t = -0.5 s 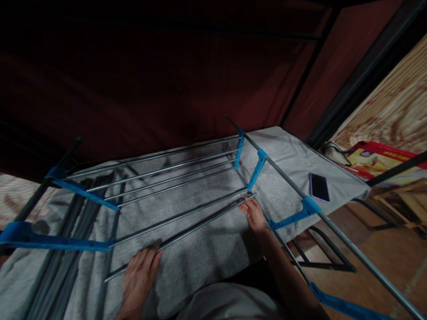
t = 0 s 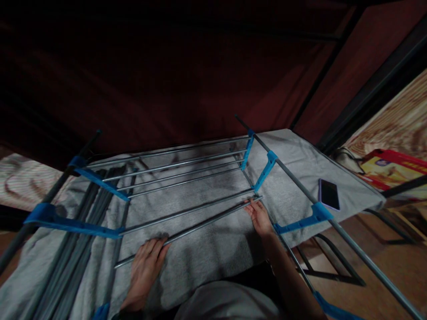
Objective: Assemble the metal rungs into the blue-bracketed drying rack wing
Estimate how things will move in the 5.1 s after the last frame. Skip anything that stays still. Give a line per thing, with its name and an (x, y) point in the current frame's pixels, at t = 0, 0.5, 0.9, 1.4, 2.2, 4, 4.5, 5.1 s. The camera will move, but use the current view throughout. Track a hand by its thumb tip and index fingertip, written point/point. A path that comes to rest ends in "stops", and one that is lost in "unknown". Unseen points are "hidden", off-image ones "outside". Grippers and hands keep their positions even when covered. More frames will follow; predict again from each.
silver metal rung: (199, 226) (199, 221) (218, 197) (226, 183) (170, 233) (196, 230) (191, 227) (189, 227)
left hand: (166, 247)/(167, 240) (166, 245)/(170, 236) (169, 237)/(172, 229) (169, 241)/(176, 227) (176, 256)/(184, 244) (173, 246)/(180, 235) (153, 248)/(159, 237) (137, 249)/(138, 243)
right hand: (251, 200)/(252, 201) (237, 205)/(236, 203) (206, 208)/(202, 204) (215, 194)/(212, 186) (183, 233)/(171, 230) (249, 209)/(249, 210) (248, 206)/(249, 204) (250, 206)/(250, 203)

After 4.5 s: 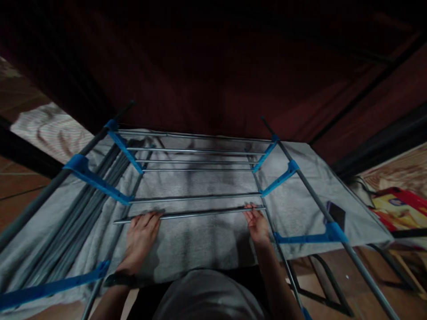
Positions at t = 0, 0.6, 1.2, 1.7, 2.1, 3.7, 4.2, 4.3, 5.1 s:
silver metal rung: (195, 213) (193, 212) (194, 210) (193, 212) (194, 213) (205, 215) (206, 217) (206, 217) (196, 215)
left hand: (157, 222)/(163, 214) (142, 219)/(144, 214) (142, 221)/(144, 214) (141, 220)/(144, 215) (139, 221)/(143, 215) (131, 219)/(124, 221) (130, 217)/(126, 223) (131, 218)/(126, 222) (131, 219)/(116, 227)

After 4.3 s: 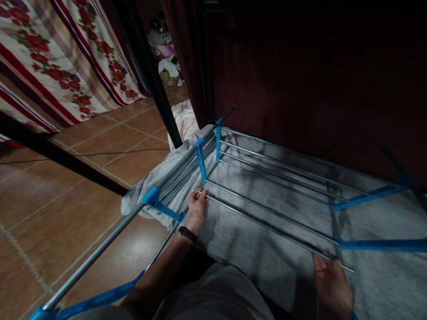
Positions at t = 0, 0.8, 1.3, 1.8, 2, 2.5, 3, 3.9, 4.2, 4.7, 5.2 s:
silver metal rung: (260, 224) (251, 216) (253, 216) (253, 216) (252, 216) (253, 218) (260, 223) stops
left hand: (207, 190)/(202, 191) (205, 191)/(195, 191) (204, 193)/(197, 190) (205, 189)/(199, 190) (203, 190)/(198, 190) (204, 189)/(200, 191) (208, 192)/(204, 188) (221, 208)/(225, 199) (218, 208)/(225, 199) (222, 213)/(232, 205) (223, 215)/(234, 207)

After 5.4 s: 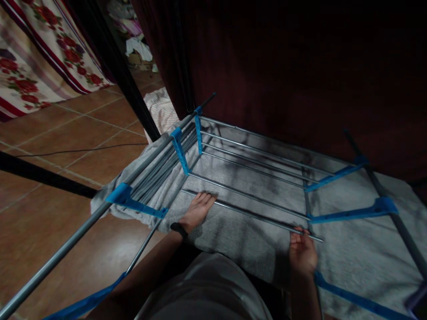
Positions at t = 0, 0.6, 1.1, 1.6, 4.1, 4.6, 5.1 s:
silver metal rung: (244, 212) (242, 211) (240, 211) (235, 208) (248, 211) (239, 207) (239, 209)

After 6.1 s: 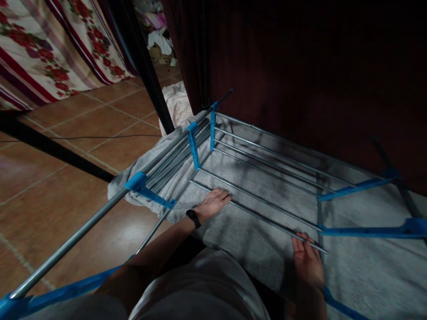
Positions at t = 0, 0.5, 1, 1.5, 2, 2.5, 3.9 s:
silver metal rung: (248, 211) (250, 212) (251, 212) (249, 211) (249, 211) (248, 210) (263, 199)
left hand: (225, 202)/(230, 200) (225, 201)/(230, 199) (225, 201)/(230, 200) (225, 202)/(230, 201) (229, 205)/(229, 203) (213, 194)/(218, 192) (211, 195)/(222, 190)
right hand: (306, 241)/(308, 241) (309, 241)/(309, 241) (311, 240)/(309, 239) (306, 240)/(307, 241) (310, 240)/(307, 240) (313, 241)/(312, 241) (366, 217)/(362, 217)

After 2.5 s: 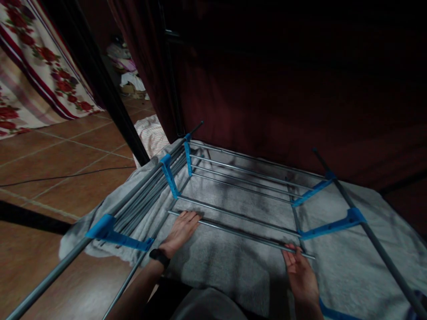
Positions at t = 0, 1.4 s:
silver metal rung: (234, 232) (243, 217)
right hand: (297, 251)/(297, 251) (323, 216)/(322, 217)

